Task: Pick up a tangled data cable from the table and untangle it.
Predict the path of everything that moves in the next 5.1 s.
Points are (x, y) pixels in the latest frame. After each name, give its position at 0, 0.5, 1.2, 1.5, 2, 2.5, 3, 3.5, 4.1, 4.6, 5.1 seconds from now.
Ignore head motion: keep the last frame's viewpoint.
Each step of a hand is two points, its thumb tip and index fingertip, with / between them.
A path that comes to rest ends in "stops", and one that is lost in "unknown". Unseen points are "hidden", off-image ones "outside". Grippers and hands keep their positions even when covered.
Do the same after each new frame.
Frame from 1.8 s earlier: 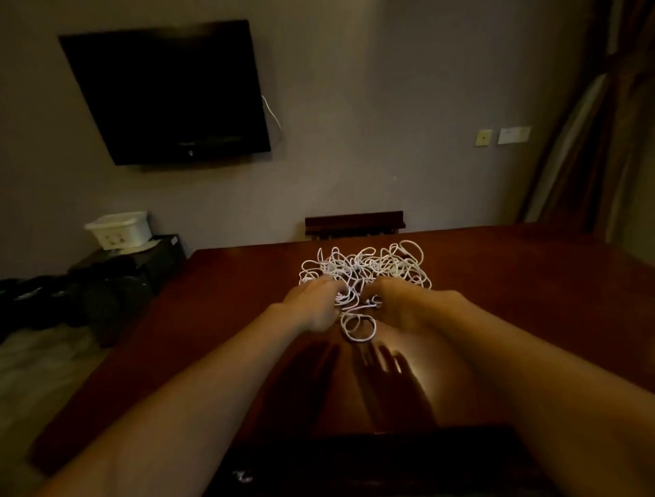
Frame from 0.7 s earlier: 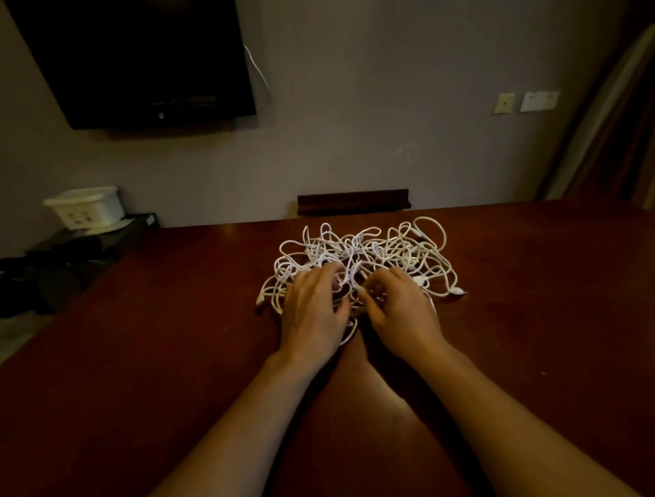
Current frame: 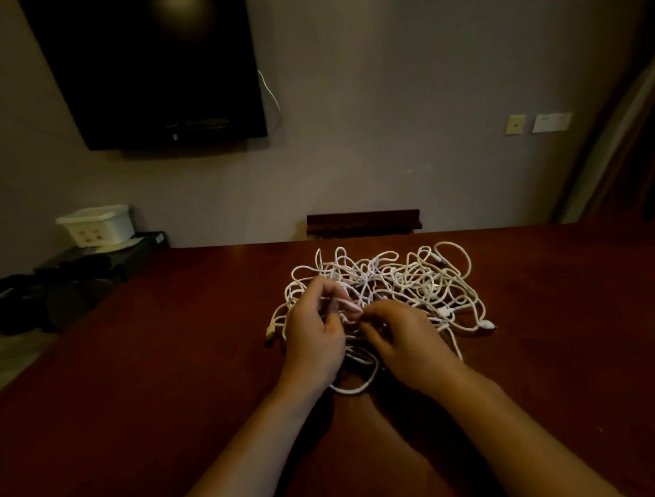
tangled white data cables: (368, 292) (369, 295) (360, 300) (361, 302) (371, 297) (388, 311) (345, 300) (353, 293) (351, 300) (342, 296) (348, 302)
left hand: (331, 302)/(349, 298) (369, 312)/(368, 286) (325, 272)/(334, 280) (334, 283)/(366, 278) (354, 291)/(332, 278) (373, 302)/(369, 281) (313, 159)/(334, 204) (286, 150)/(306, 198) (323, 286)/(304, 286) (295, 197)/(298, 217) (313, 236)/(307, 234)
right hand: (359, 325)/(351, 316) (380, 278)/(372, 284) (351, 316)/(344, 274) (362, 297)/(356, 289) (413, 259)/(401, 251) (372, 261)/(357, 261) (334, 248)/(324, 232) (389, 243)/(397, 269) (387, 242)/(383, 247) (381, 255)/(394, 259) (318, 233)/(318, 254)

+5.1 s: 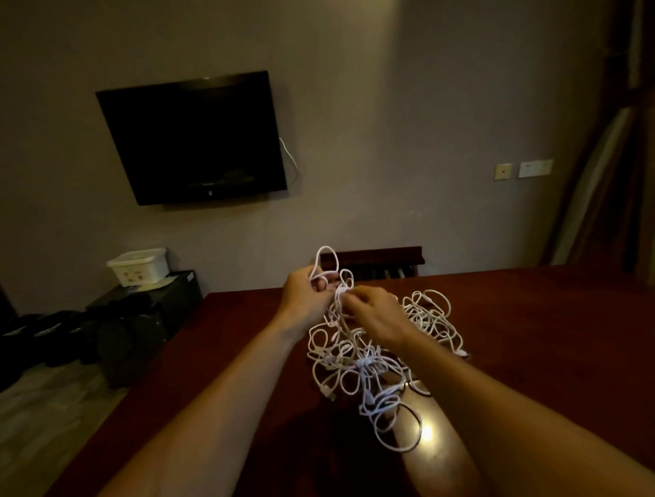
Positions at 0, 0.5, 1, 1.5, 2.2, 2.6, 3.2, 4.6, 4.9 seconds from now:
left hand: (334, 293)/(330, 292) (338, 295)/(327, 297) (310, 288)/(315, 285) (339, 270)/(324, 268) (341, 295)/(340, 296) (331, 305)/(335, 295) (302, 249)/(307, 243) (358, 296)/(355, 282) (344, 306)/(350, 307)
right hand: (338, 294)/(338, 307) (362, 284)/(359, 287) (386, 297)/(389, 298) (342, 283)/(338, 284) (358, 287)/(361, 288) (378, 289)/(382, 284) (357, 344)/(349, 340) (378, 292)/(375, 313) (379, 299)/(385, 314)

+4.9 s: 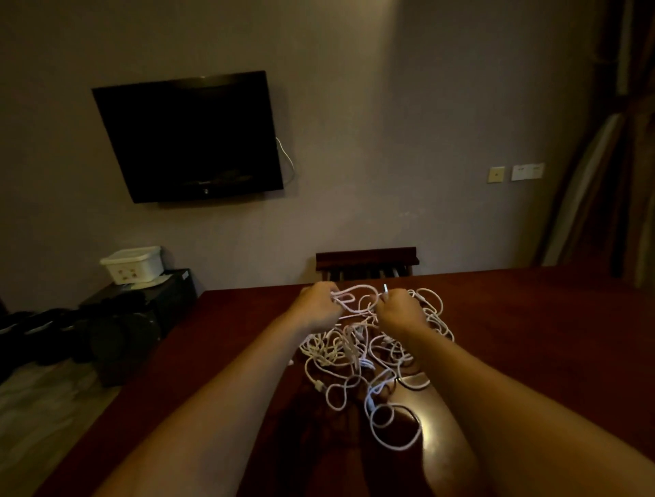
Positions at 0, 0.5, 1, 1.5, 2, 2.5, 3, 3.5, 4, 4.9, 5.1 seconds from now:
tangled white data cables: (360, 333) (350, 332) (358, 330) (350, 330) (349, 330) (357, 335) (372, 340) (367, 330) (367, 327) (361, 326) (360, 326)
left hand: (339, 304)/(344, 304) (323, 243)/(328, 236) (354, 303)/(348, 305) (338, 266)/(338, 276) (323, 263)/(328, 269) (354, 316)/(321, 282) (401, 402)/(356, 318) (342, 340)/(344, 318) (364, 294)/(357, 273) (356, 298)/(345, 288) (347, 298)/(341, 293)
right hand: (373, 297)/(378, 311) (351, 294)/(347, 294) (358, 271)/(353, 275) (349, 288)/(330, 299) (331, 335)/(327, 341) (342, 296)/(323, 313) (379, 318)/(368, 315) (374, 309)/(372, 304) (369, 288)/(349, 298) (368, 305)/(360, 298) (377, 302)/(382, 288)

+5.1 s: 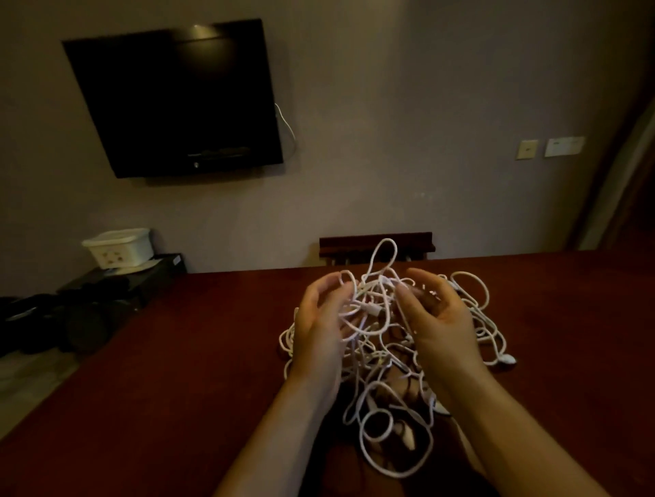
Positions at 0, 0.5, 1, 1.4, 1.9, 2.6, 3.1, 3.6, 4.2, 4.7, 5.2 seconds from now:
tangled white data cables: (377, 323) (379, 320) (371, 323) (369, 322) (378, 323) (378, 337) (376, 332) (365, 330) (383, 322) (389, 320) (378, 314)
left hand: (357, 281)/(349, 275) (370, 308)/(369, 283) (361, 287)/(368, 285) (339, 279)/(367, 291) (362, 288)/(375, 256) (339, 293)/(342, 284) (363, 309)/(359, 286) (338, 304)/(351, 290) (368, 297)/(380, 283) (384, 292)/(386, 297) (369, 295)/(371, 282)
right hand: (401, 287)/(408, 268) (391, 289)/(396, 281) (372, 311)/(365, 286) (361, 316)/(360, 294) (366, 309)/(358, 293) (393, 294)/(384, 282) (378, 306)/(367, 288) (389, 299)/(381, 291) (394, 288)/(376, 287) (416, 275)/(385, 293) (364, 310)/(367, 305)

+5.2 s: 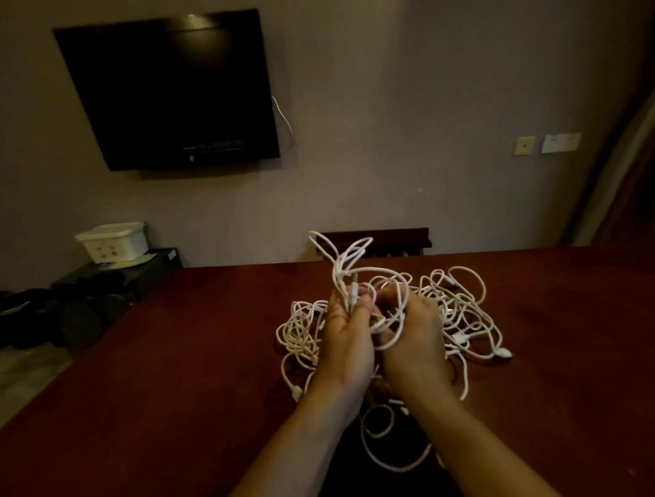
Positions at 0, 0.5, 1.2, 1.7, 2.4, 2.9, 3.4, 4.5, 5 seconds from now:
tangled white data cables: (377, 307) (376, 315) (358, 320) (370, 329) (383, 333) (387, 331) (389, 334) (377, 330) (366, 329)
left hand: (367, 289)/(369, 275) (374, 304)/(370, 287) (335, 275)/(348, 287) (325, 282)/(310, 264) (352, 276)/(355, 254) (354, 310)/(365, 277) (375, 296)/(382, 298) (365, 281)/(361, 276) (340, 274)/(342, 266)
right hand: (362, 304)/(365, 299) (372, 291)/(381, 264) (355, 338)/(352, 310) (388, 288)/(398, 288) (383, 293)/(390, 284) (412, 273)/(400, 270) (385, 292)/(391, 279) (384, 286)/(376, 286) (377, 295)/(366, 288)

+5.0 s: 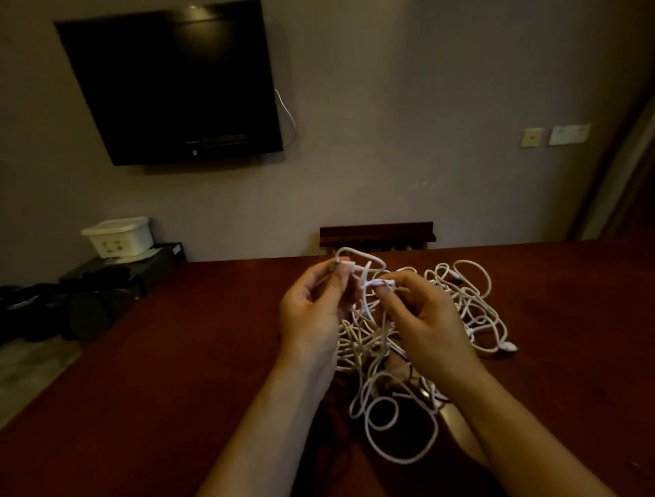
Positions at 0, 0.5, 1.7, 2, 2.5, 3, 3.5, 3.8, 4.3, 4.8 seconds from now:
tangled white data cables: (370, 323) (365, 324) (373, 323) (377, 325) (386, 325) (376, 321) (370, 327) (368, 325) (380, 325) (391, 326)
left hand: (344, 268)/(346, 260) (323, 265)/(322, 264) (321, 273)/(326, 270) (321, 267)/(331, 265) (356, 271)/(361, 269) (289, 266)/(291, 263) (317, 270)/(324, 263) (330, 272)/(333, 264) (354, 291)/(368, 269) (401, 312)/(403, 283)
right hand: (381, 289)/(370, 282) (376, 308)/(370, 286) (416, 273)/(392, 269) (388, 285)/(413, 251) (397, 278)/(423, 271) (436, 267)/(438, 268) (374, 290)/(382, 273) (362, 313)/(362, 273) (383, 281)/(378, 266) (392, 277)/(383, 269)

